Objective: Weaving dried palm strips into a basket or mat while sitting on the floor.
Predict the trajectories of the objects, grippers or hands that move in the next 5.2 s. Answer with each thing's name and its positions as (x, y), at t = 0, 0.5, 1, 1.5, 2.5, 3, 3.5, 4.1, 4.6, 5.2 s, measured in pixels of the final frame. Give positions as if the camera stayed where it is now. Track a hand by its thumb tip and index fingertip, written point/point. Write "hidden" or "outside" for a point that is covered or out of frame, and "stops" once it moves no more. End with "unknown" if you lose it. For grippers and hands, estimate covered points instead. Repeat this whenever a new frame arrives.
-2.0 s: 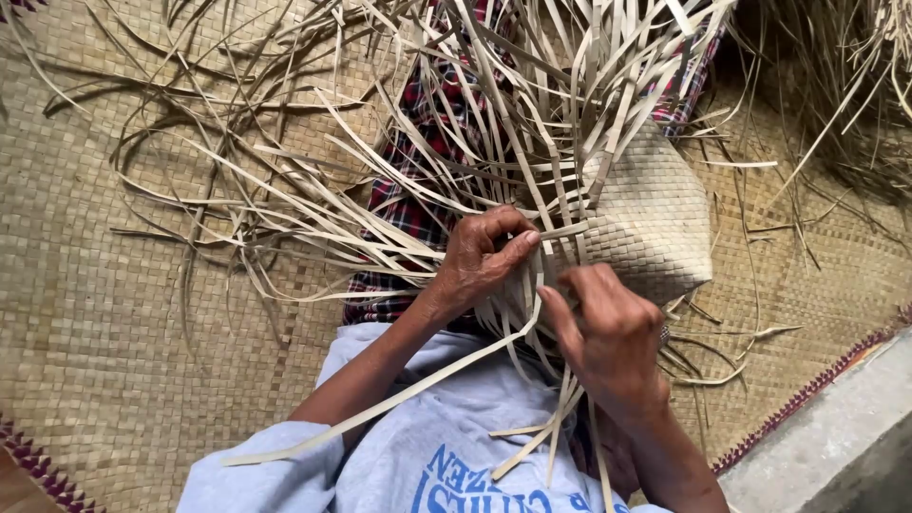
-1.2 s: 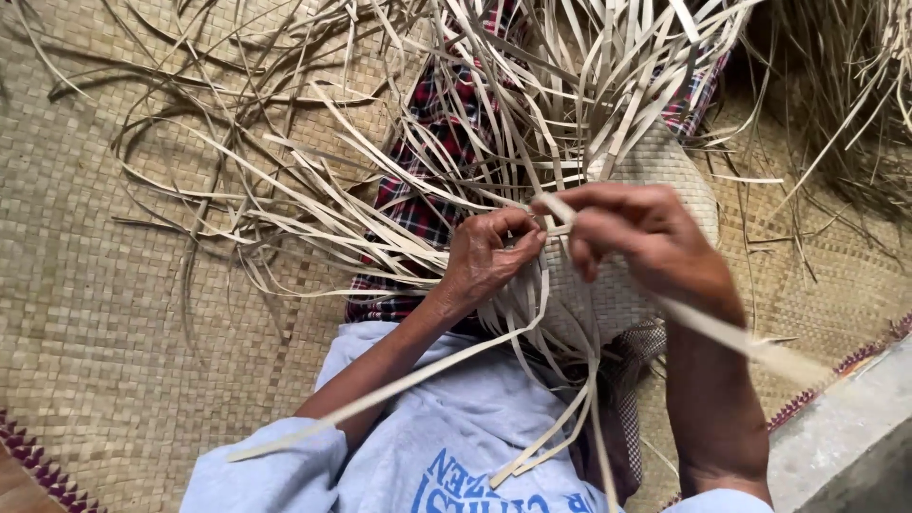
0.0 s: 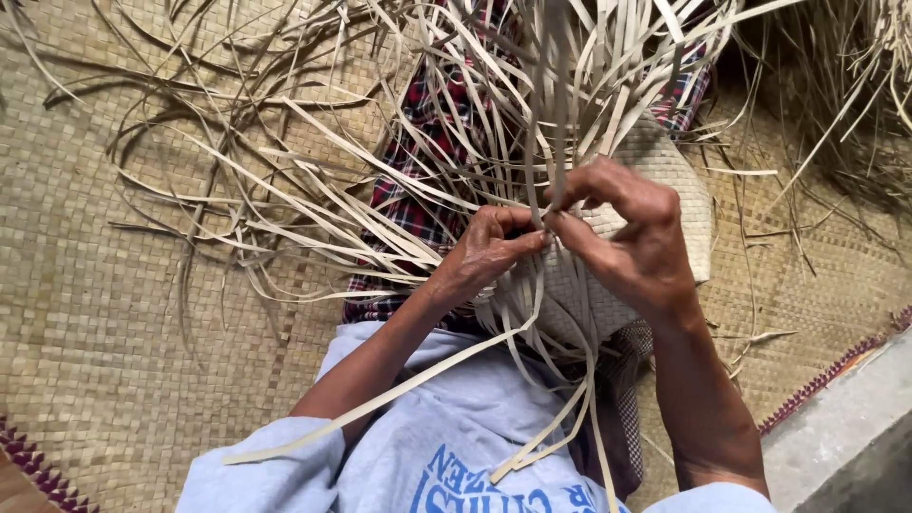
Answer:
left hand: (550, 239)/(551, 242) (534, 243)/(537, 255) (550, 232)/(552, 232) (547, 231)/(552, 233) (550, 228)/(547, 235) (558, 238)/(550, 240) (564, 240)/(554, 251) (568, 232)/(566, 237) (566, 231)/(557, 244) (569, 234)/(564, 247)
right hand: (545, 214)/(548, 212) (579, 286)/(566, 279) (639, 293)/(629, 294) (565, 253)/(581, 253) (573, 248)/(556, 209) (548, 210)/(551, 202) (551, 208)/(558, 207) (538, 317)/(551, 308) (563, 277)/(594, 289) (579, 202)/(572, 211)

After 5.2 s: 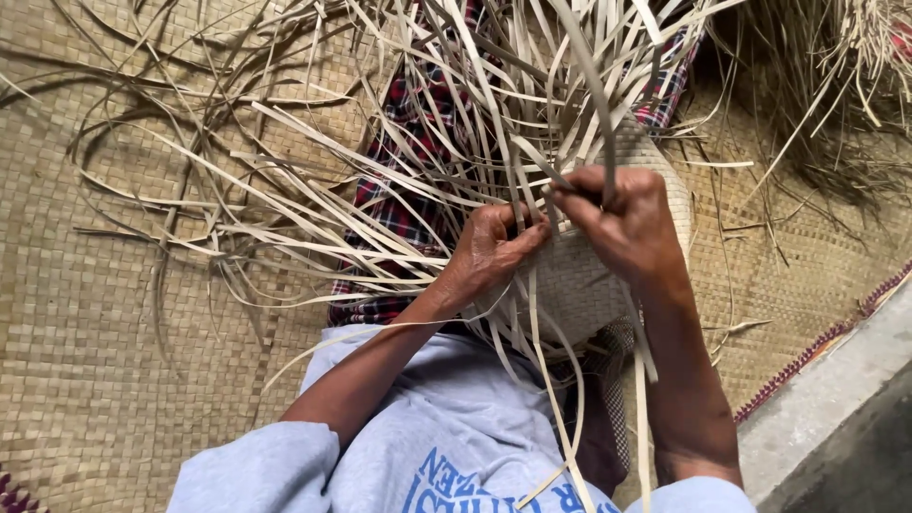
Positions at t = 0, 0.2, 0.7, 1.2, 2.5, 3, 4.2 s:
partly woven palm-strip basket: (590, 232) (591, 229) (590, 232) (593, 232) (604, 236) (602, 231) (612, 245)
left hand: (553, 229)/(548, 242) (553, 231)/(542, 247) (558, 233)/(551, 236) (559, 232)/(559, 225) (575, 227)/(567, 221) (561, 184)/(553, 193) (478, 156)/(484, 184)
right hand: (562, 197)/(556, 206) (544, 187)/(539, 196) (574, 209)/(573, 207) (556, 217)/(564, 209) (607, 242)/(599, 224) (517, 366)/(509, 343) (764, 362)/(772, 352)

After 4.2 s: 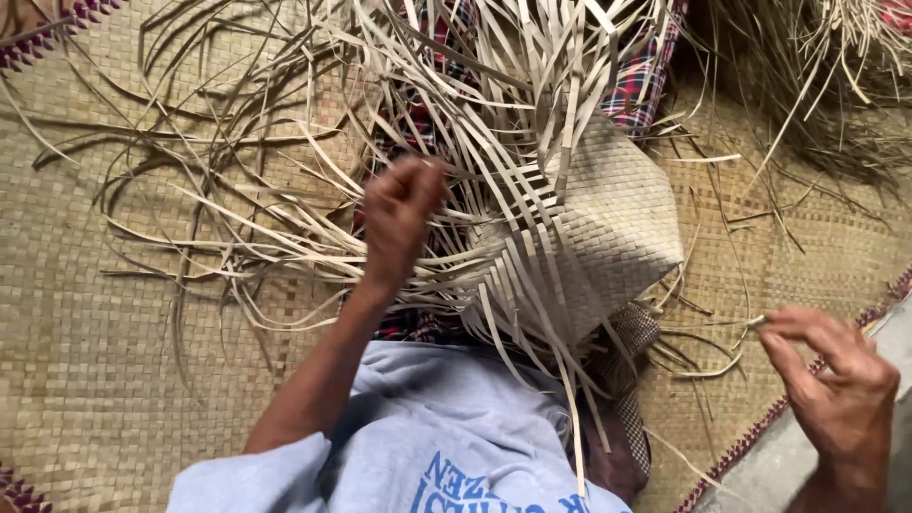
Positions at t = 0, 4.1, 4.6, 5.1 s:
right hand: (767, 340)/(773, 329) (359, 378)/(357, 378) unknown

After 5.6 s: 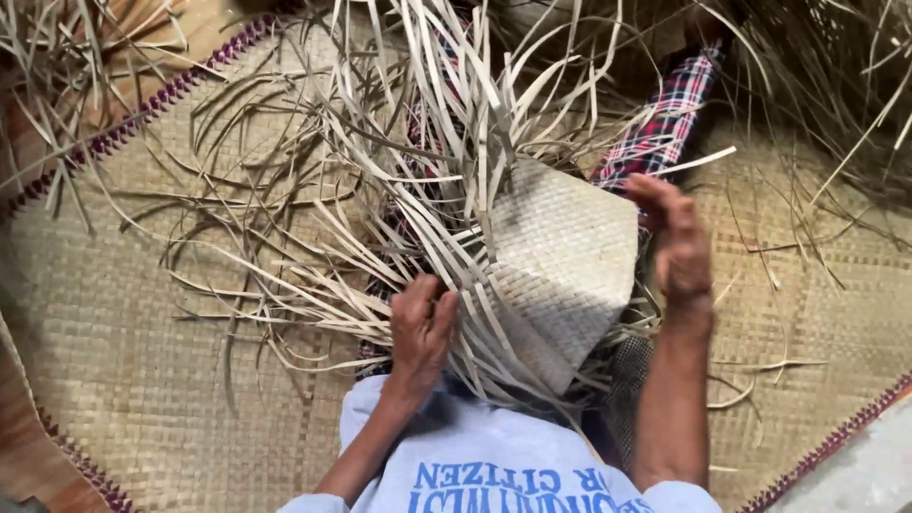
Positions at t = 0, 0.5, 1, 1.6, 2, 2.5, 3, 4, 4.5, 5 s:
partly woven palm-strip basket: (544, 271) (606, 258) (591, 223) (618, 261) (555, 279) (549, 277) (531, 279) (533, 279) (547, 277) (576, 282)
left hand: (450, 291)/(455, 303) (507, 263)/(484, 288) (492, 262)/(486, 269) (522, 335)/(512, 343) (512, 285)/(487, 310) (523, 285)/(518, 282) (512, 282)/(504, 276) (514, 294)/(506, 274) (532, 292)/(513, 276) (539, 294)/(508, 231)
right hand: (694, 202)/(635, 178) (736, 166)/(683, 152) (716, 173)/(696, 142) (710, 171)/(686, 142) (630, 201)/(603, 195) (675, 283)/(675, 283) (539, 288)/(534, 274) (514, 268)/(509, 268) (527, 266)/(521, 263) (549, 292)/(566, 289)

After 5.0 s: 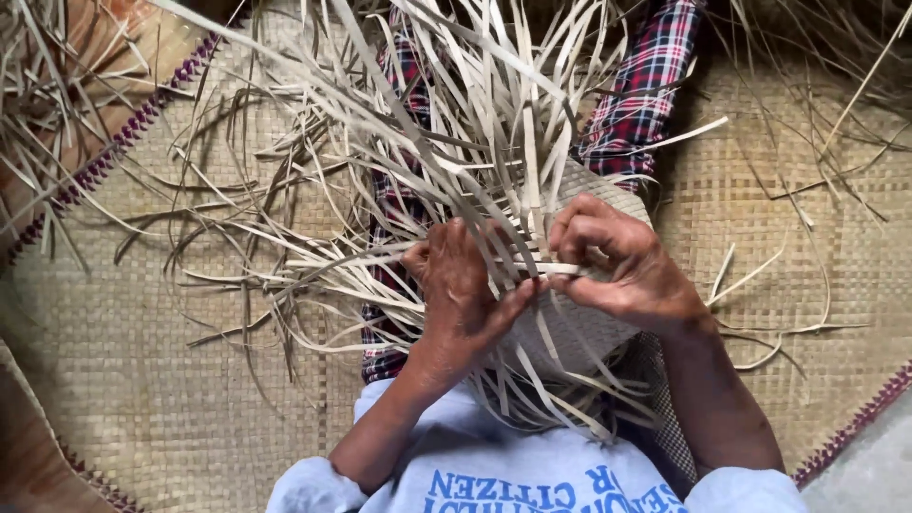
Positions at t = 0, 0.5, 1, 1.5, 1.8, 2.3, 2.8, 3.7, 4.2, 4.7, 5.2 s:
partly woven palm-strip basket: (570, 271) (580, 273) (590, 276) (573, 212) (563, 222) (606, 247) (586, 236) (571, 247) (562, 244) (571, 240) (564, 231)
left hand: (539, 285)/(495, 225) (553, 287)/(494, 193) (546, 315)/(519, 302) (385, 189)/(403, 210) (404, 207)/(405, 198) (550, 248)/(538, 274) (517, 275)/(507, 249) (523, 238)/(503, 254) (466, 243)/(472, 231) (501, 234)/(497, 235) (485, 291)/(476, 299)
right hand: (551, 281)/(567, 275) (910, 214)/outside (690, 172)/(615, 178) (734, 172)/(695, 110) (708, 195)/(686, 133) (756, 249)/(716, 207) (548, 301)/(553, 258) (501, 435)/(536, 291) (492, 315)/(559, 254) (513, 314)/(561, 252) (626, 351)/(638, 322)

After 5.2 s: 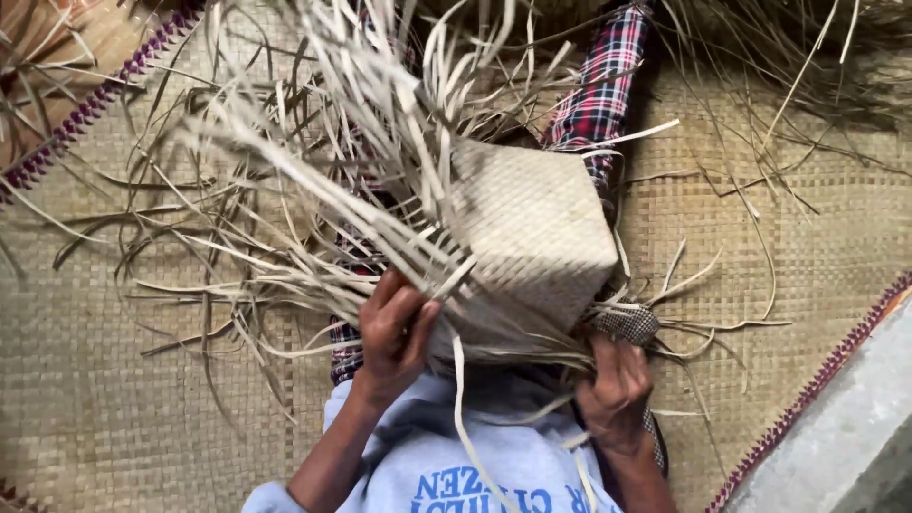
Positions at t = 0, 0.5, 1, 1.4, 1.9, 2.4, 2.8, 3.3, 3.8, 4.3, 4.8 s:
partly woven palm-strip basket: (520, 242) (537, 275) (539, 276) (540, 276) (539, 282) (530, 276) (505, 270) (506, 273) (532, 272) (522, 273) (517, 270)
left hand: (442, 305)/(433, 313) (475, 363)/(467, 365) (473, 364)/(462, 374) (475, 366)/(471, 366) (481, 324)/(471, 335) (477, 303)/(474, 314) (443, 305)/(441, 313) (443, 303)/(439, 314) (489, 319)/(489, 324) (488, 323)/(484, 315) (469, 306)/(477, 303)
right hand: (583, 354)/(593, 327) (827, 318)/(819, 297) (543, 260)/(518, 213) (516, 194)/(512, 183) (514, 195)/(518, 186) (584, 313)/(579, 285) (472, 322)/(475, 300) (575, 312)/(596, 260) (583, 299)/(606, 249) (482, 310)/(485, 292) (515, 349)/(512, 351)

